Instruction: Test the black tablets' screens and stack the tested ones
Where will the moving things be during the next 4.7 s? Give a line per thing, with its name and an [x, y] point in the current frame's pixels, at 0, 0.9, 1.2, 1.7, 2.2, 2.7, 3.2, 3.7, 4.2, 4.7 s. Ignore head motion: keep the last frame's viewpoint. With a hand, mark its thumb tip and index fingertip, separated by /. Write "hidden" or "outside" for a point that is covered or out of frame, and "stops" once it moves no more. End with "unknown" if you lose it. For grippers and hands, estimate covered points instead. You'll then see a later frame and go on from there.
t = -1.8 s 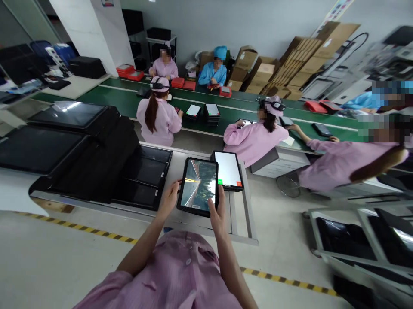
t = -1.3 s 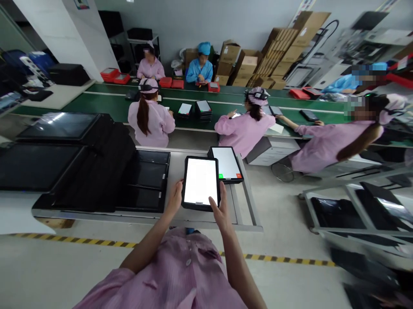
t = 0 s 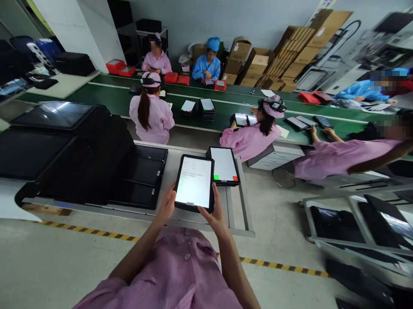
left hand: [174, 191]/[179, 183] [171, 186]/[179, 183] [177, 181]/[181, 180] [179, 181]/[182, 177] [176, 174]/[181, 174] [179, 170]/[183, 175] [179, 172]/[183, 175] [180, 175]/[184, 173] [184, 177]/[183, 172] [179, 174]/[183, 173]
right hand: [200, 205]/[215, 184] [204, 198]/[217, 180] [209, 194]/[216, 180] [210, 194]/[216, 181] [212, 191]/[216, 180] [215, 186]/[217, 176] [204, 182]/[201, 176] [204, 180]/[200, 175] [193, 189]/[190, 179] [205, 182]/[202, 175]

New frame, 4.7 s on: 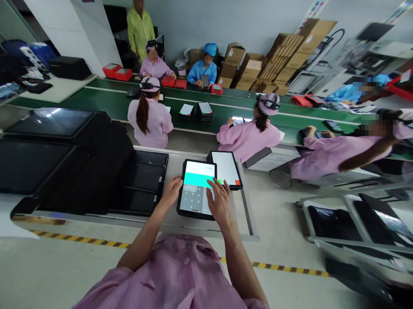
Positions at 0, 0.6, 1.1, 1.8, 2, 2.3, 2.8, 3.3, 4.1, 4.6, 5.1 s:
left hand: [181, 180]/[185, 179] [181, 181]/[184, 181] [179, 182]/[183, 182] [179, 182]/[184, 183] [179, 183]/[183, 183] [179, 184]/[183, 183] [179, 184]/[183, 183] [178, 184]/[182, 183] [179, 184]/[183, 183] [179, 184]/[183, 183] [179, 185]/[182, 187]
right hand: [209, 188]/[205, 181] [215, 188]/[214, 179] [220, 187]/[220, 179] [216, 181]/[212, 174] [213, 179]/[209, 174] [221, 181]/[222, 173] [218, 183]/[220, 173] [215, 180]/[217, 172] [213, 180]/[208, 174] [211, 183]/[204, 179] [222, 185]/[219, 179]

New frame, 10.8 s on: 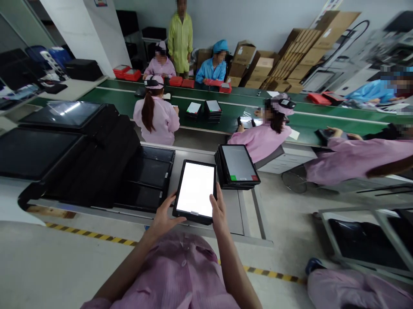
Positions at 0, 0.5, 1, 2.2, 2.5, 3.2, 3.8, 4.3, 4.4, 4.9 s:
left hand: [183, 217]/[177, 196] [175, 186]/[180, 186] [177, 187]/[181, 187] [180, 183]/[180, 179] stops
right hand: [210, 194]/[217, 182] [201, 210]/[217, 188] [203, 202]/[216, 185] [213, 200]/[208, 196] [207, 204]/[203, 196] [207, 202]/[204, 191] [208, 200]/[205, 188] [210, 194]/[209, 181] [210, 192]/[209, 180] [206, 190]/[204, 179]

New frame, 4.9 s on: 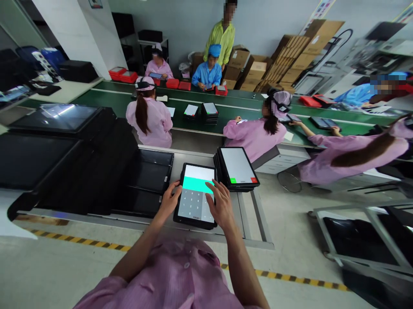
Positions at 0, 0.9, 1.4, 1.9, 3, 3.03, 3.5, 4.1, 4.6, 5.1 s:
left hand: [180, 186]/[181, 182] [183, 188]/[181, 181] [180, 187]/[182, 182] [179, 186]/[182, 183] [184, 170]/[184, 167] [185, 170]/[184, 167] [180, 168]/[184, 168] [181, 170]/[183, 168] [179, 168]/[184, 168] [183, 167]/[185, 168]
right hand: [207, 194]/[204, 183] [194, 203]/[190, 191] [206, 193]/[203, 185] [208, 193]/[205, 185] [218, 192]/[219, 182] [218, 192]/[219, 182] [218, 192]/[218, 183] [216, 193]/[217, 183] stops

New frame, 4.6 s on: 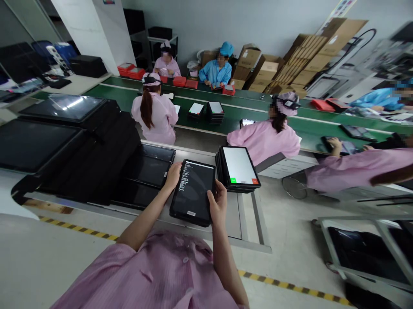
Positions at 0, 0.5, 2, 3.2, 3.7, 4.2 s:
black tablet: [194, 191] [193, 191] [193, 191] [243, 162] stops
left hand: [179, 164]/[185, 164] [183, 164]/[185, 165] [179, 168]/[182, 177] [187, 179]/[182, 171] stops
right hand: [209, 190]/[216, 181] [212, 190]/[216, 181] [217, 192]/[214, 187] [248, 153]/[247, 152] unknown

